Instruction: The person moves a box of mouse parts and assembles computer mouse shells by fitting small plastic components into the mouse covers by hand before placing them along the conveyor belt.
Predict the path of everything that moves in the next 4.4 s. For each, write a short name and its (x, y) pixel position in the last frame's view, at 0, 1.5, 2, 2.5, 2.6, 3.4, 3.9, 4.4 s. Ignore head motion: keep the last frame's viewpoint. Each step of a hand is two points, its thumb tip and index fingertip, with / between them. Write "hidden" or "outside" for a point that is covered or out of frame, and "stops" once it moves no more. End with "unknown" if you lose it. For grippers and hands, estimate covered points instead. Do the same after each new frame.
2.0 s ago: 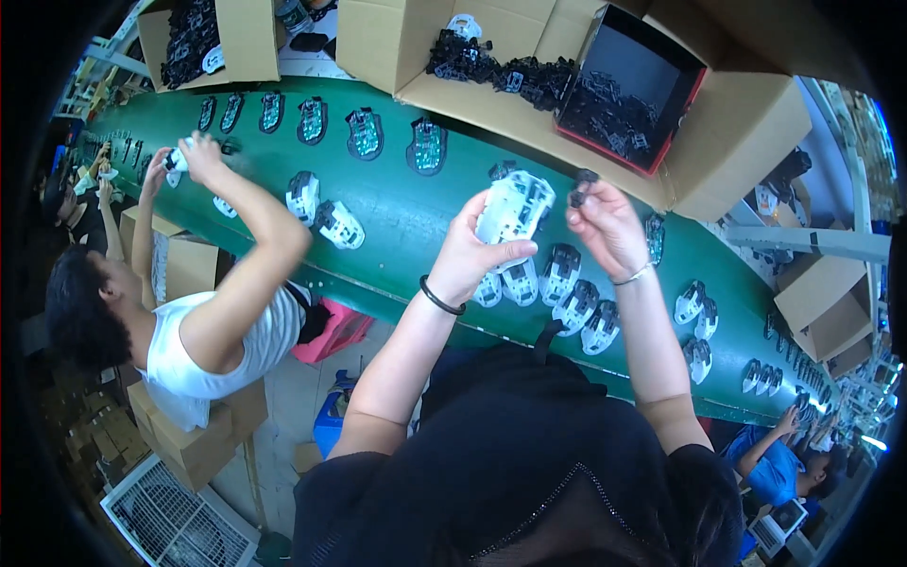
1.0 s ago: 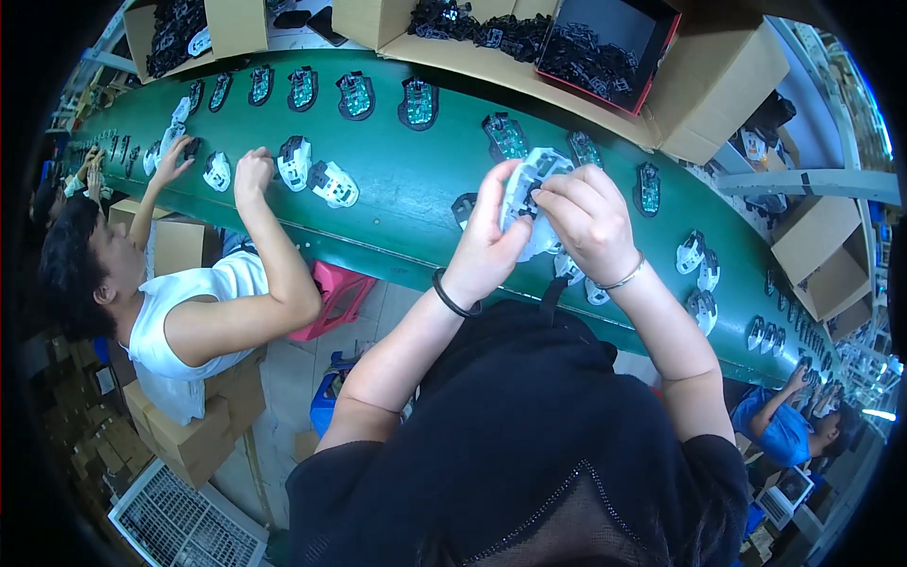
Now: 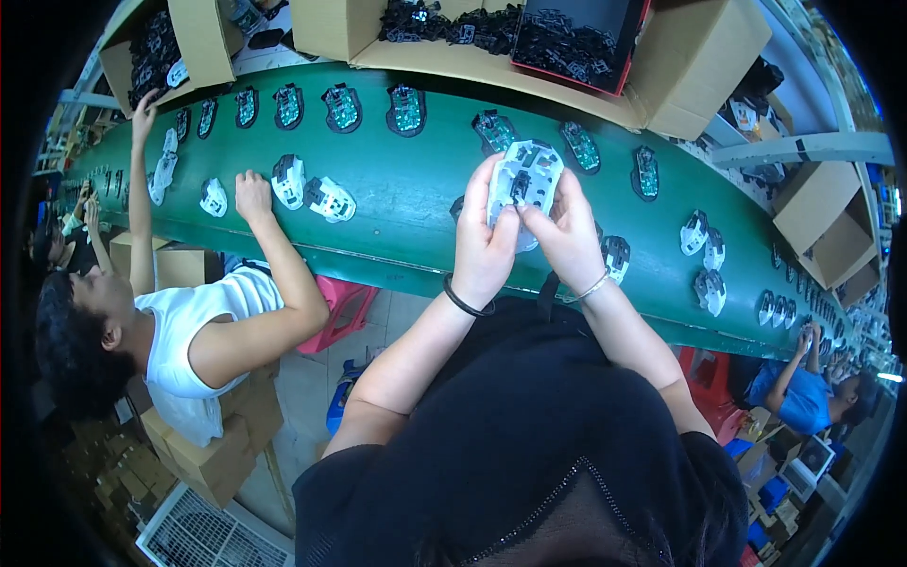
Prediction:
white mouse shell: (524, 184) hidden (622, 261) (622, 261) (622, 261) hidden hidden hidden
white mouse shell: (693, 231) (693, 231) (683, 211) (618, 225) (617, 226) (299, 147) (268, 177) (317, 202)
white mouse shell: (713, 249) (713, 249) (707, 262) (699, 264) (689, 271) (432, 124) (298, 115) (298, 152)
white mouse shell: (709, 291) (709, 291) (709, 291) (709, 291) (709, 291) (409, 156) (297, 137) (263, 153)
left hand: (509, 210)/(503, 158) (657, 263)/(660, 224) (689, 203)/(687, 194) (613, 207)/(630, 206) (607, 208)/(634, 213) (325, 150)/(276, 150) (288, 169)/(245, 197) (289, 207)/(315, 180)
right hand: (521, 208)/(531, 170) (707, 306)/(731, 281) (703, 278)/(725, 268) (696, 271)/(717, 260) (680, 278)/(710, 269) (421, 153)/(421, 117) (296, 139)/(300, 101) (373, 57)/(376, 55)

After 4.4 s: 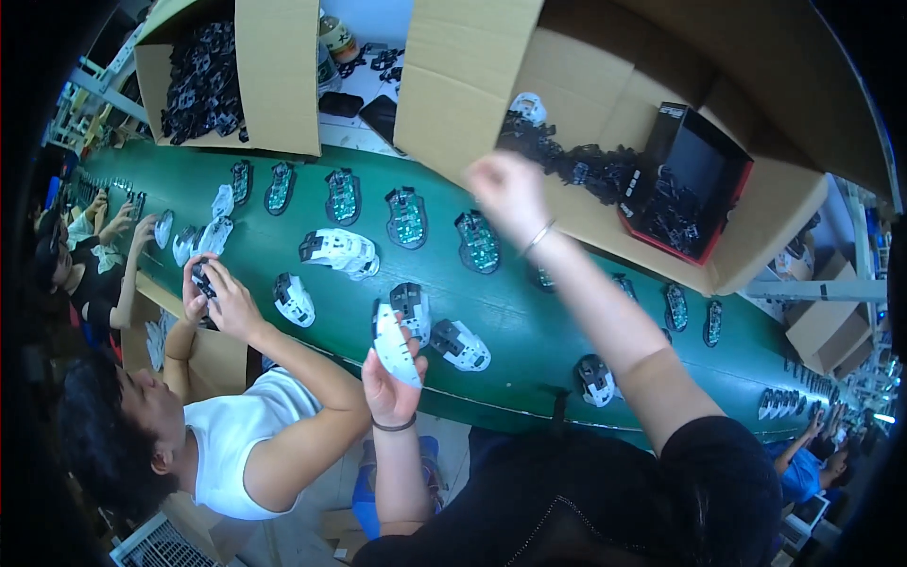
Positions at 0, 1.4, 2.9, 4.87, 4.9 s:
white mouse shell: (395, 344) (590, 371) (615, 369) (622, 383) (618, 383)
small black plastic insert: hidden (657, 362) (608, 373) hidden hidden
black side button piece: hidden (594, 356) hidden (630, 380) (627, 380)
left hand: (368, 351)/(392, 316) (581, 357)/(596, 340) (605, 393)/(609, 337) (633, 403)/(609, 351) (630, 403)/(605, 350)
right hand: (468, 179)/(470, 175) (654, 372)/(655, 356) (616, 386)/(628, 350) (642, 379)/(629, 353) (637, 377)/(624, 353)

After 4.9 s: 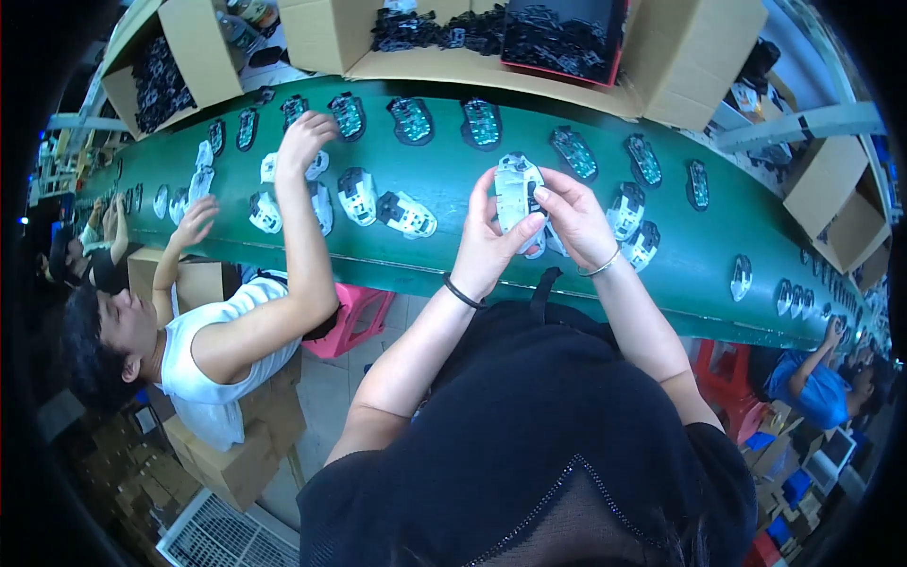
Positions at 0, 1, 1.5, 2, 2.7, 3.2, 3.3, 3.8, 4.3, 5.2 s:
white mouse shell: (517, 196) (411, 177) (345, 171) (335, 168) (326, 172) (325, 175) (327, 172) (331, 164) (352, 157) (413, 219)
black side button piece: (533, 196) (407, 164) (342, 160) (331, 157) (321, 162) (321, 164) (324, 161) (342, 159) (353, 142) hidden
left hand: (535, 215)/(503, 170) (387, 171)/(418, 163) (329, 169)/(348, 163) (322, 167)/(340, 159) (314, 172)/(337, 163) (313, 173)/(334, 160) (316, 172)/(336, 159) (348, 171)/(331, 154) (359, 162)/(358, 141) (408, 203)/(431, 221)
right hand: (542, 189)/(526, 170) (429, 149)/(421, 141) (354, 140)/(328, 145) (344, 138)/(320, 143) (335, 141)/(311, 143) (333, 146)/(308, 148) (331, 148)/(310, 148) (339, 154)/(333, 144) (357, 134)/(344, 126) (437, 218)/(418, 206)

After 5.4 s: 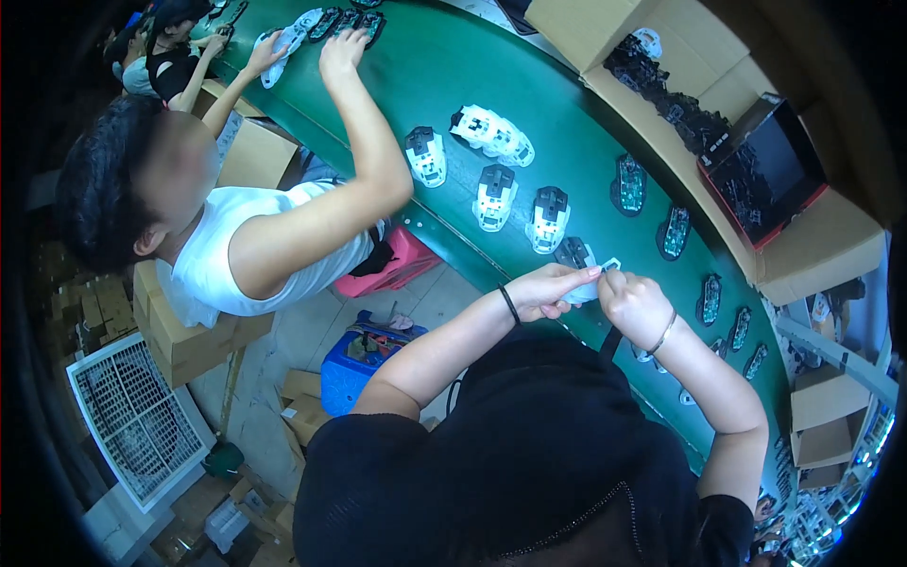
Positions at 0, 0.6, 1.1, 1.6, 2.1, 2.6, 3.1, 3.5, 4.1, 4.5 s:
white mouse shell: (588, 283) (611, 292) (661, 308) (650, 305) (615, 267) (650, 262) (672, 285) (665, 293) stops
black side button piece: hidden (706, 319) (756, 299) hidden hidden hidden hidden hidden hidden hidden
black side button piece: hidden hidden hidden hidden hidden (757, 219) (693, 291) (690, 295) (684, 304) (674, 294)
left hand: (596, 267)/(592, 293) (599, 303)/(613, 283) (656, 319)/(658, 298) (652, 315)/(652, 284) (609, 258)/(617, 255) (647, 250)/(657, 241) (680, 300)/(671, 256) (672, 313)/(665, 262) (667, 317)/(656, 255) (671, 321)/(660, 257)
right hand: (611, 301)/(609, 287) (715, 324)/(711, 322) (758, 303)/(757, 302) (766, 329)/(769, 328) (743, 185)/(745, 181) (763, 226)/(762, 205) (694, 302)/(702, 279) (688, 304)/(698, 286) (685, 308)/(692, 308) (673, 304)/(684, 301)

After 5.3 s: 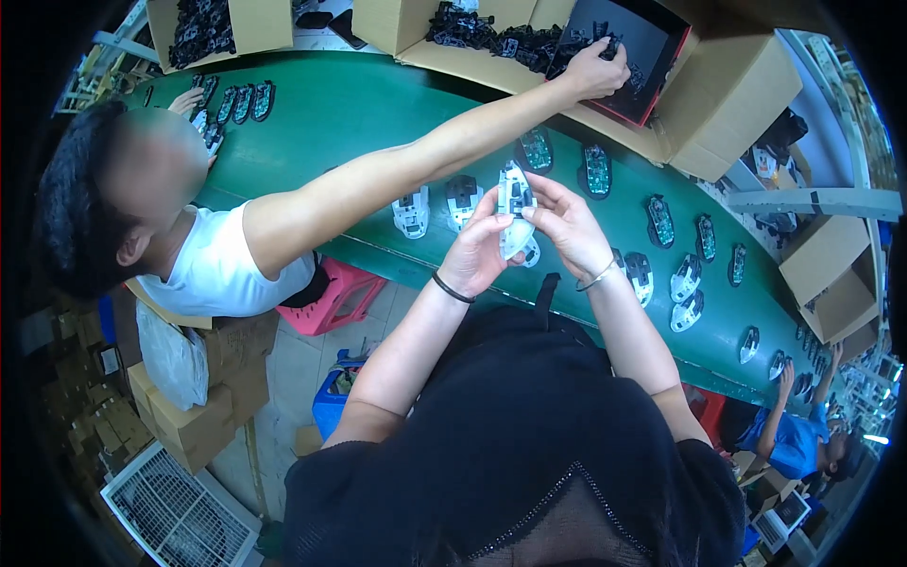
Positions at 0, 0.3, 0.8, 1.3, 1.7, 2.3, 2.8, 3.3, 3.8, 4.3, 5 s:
white mouse shell: (514, 210) (522, 208) (509, 221) (400, 174) (458, 159) (511, 196) (514, 198) (551, 212) (657, 265) (748, 349) (768, 357)
white mouse shell: (686, 276) (686, 276) (686, 276) (686, 276) (686, 276) (686, 276) (686, 276) (686, 276) (686, 276) (686, 276) (737, 337)
black side button piece: (519, 196) (529, 198) (526, 222) hidden hidden hidden hidden hidden hidden hidden hidden
small black plastic insert: hidden hidden hidden hidden (476, 165) (510, 197) (512, 198) (542, 212) (624, 254) hidden hidden
left hand: (507, 218)/(512, 184) (518, 216)/(517, 178) (513, 234)/(508, 198) (405, 192)/(409, 172) (454, 175)/(456, 141) (509, 220)/(505, 165) (503, 219)/(500, 165) (526, 234)/(535, 181) (615, 270)/(623, 228) (621, 292)/(628, 279) (665, 305)/(673, 284)
right hand: (523, 212)/(519, 176) (522, 214)/(524, 176) (544, 185)/(540, 163) (476, 51)/(481, 51) (494, 159)/(487, 150) (529, 210)/(520, 188) (518, 217)/(538, 180) (551, 231)/(580, 191) (630, 278)/(634, 249) (740, 352)/(753, 349) (706, 334)/(701, 308)

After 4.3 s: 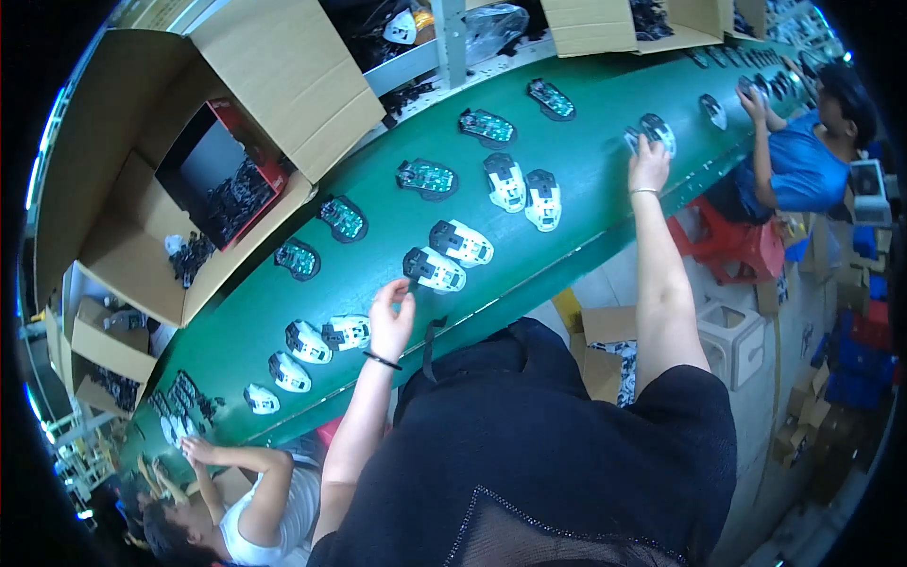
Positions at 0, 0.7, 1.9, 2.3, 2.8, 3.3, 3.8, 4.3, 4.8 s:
white mouse shell: (636, 145) (607, 157) hidden hidden hidden hidden hidden hidden hidden
white mouse shell: (505, 181) (470, 249) (256, 402) (228, 389) (233, 388) (245, 374) (278, 321) (615, 154) (592, 158)
white mouse shell: (543, 198) (543, 198) (543, 198) (543, 198) (543, 198) (543, 198) (543, 198) (543, 198) (455, 213)
small black plastic insert: hidden hidden hidden (203, 339) (243, 373) (272, 345) (314, 299) hidden hidden
left hand: (411, 297)/(407, 280) (435, 271)/(428, 244) (254, 408)/(255, 388) (236, 389)/(231, 364) (272, 372)/(248, 341) (282, 360)/(259, 334) (326, 318)/(302, 292) (460, 288)/(466, 257) (418, 265)/(402, 238)
right hand: (631, 157)/(638, 139) (498, 242)/(477, 222) (216, 241)/(218, 236) (203, 322)/(199, 337) (254, 360)/(222, 368) (280, 346)/(257, 319) (328, 312)/(315, 288) (606, 164)/(617, 145) (468, 221)/(461, 195)

